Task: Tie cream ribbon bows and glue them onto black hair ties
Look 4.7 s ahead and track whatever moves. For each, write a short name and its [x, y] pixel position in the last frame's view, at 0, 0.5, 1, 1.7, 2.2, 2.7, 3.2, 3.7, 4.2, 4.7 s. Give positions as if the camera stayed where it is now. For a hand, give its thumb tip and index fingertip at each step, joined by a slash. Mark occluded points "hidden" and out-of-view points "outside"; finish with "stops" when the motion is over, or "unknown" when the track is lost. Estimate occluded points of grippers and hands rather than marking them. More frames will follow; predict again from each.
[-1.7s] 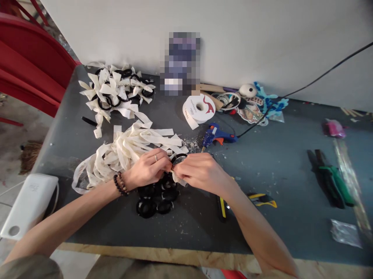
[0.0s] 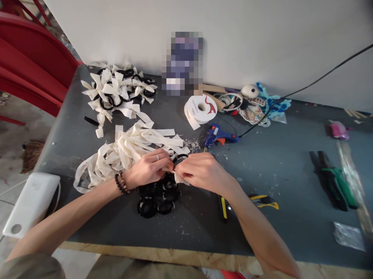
cream ribbon bow on black hair tie: [178, 169] [178, 169] [179, 160] [174, 157] [171, 159] [174, 155] [173, 154] [171, 156] stops
left hand: [162, 166]/[171, 171] [166, 166]/[166, 172] [171, 161]/[169, 152] [164, 146]/[163, 142] [170, 156]/[164, 146] [171, 155]/[166, 152] [171, 154]/[170, 151] [169, 157]/[169, 156] [168, 161]/[168, 163] [166, 160]/[168, 161]
right hand: [182, 168]/[184, 180] [185, 168]/[186, 179] [188, 157]/[185, 160] [179, 156]/[177, 151] [172, 161]/[171, 163] [176, 156]/[175, 158] [175, 154]/[175, 155] [172, 159]/[172, 159] [174, 160]/[178, 168] [174, 161]/[176, 168]

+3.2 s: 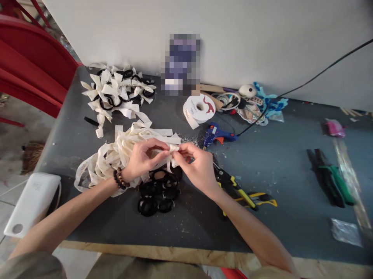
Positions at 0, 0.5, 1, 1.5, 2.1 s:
left hand: [170, 153]/[169, 150] [168, 156]/[169, 155] [167, 160]/[168, 162] [165, 159]/[167, 160] [167, 158]/[168, 158]
right hand: [174, 153]/[174, 154] [171, 159]/[171, 159] [174, 159]/[177, 167] [173, 160]/[175, 167] [173, 157]/[170, 159]

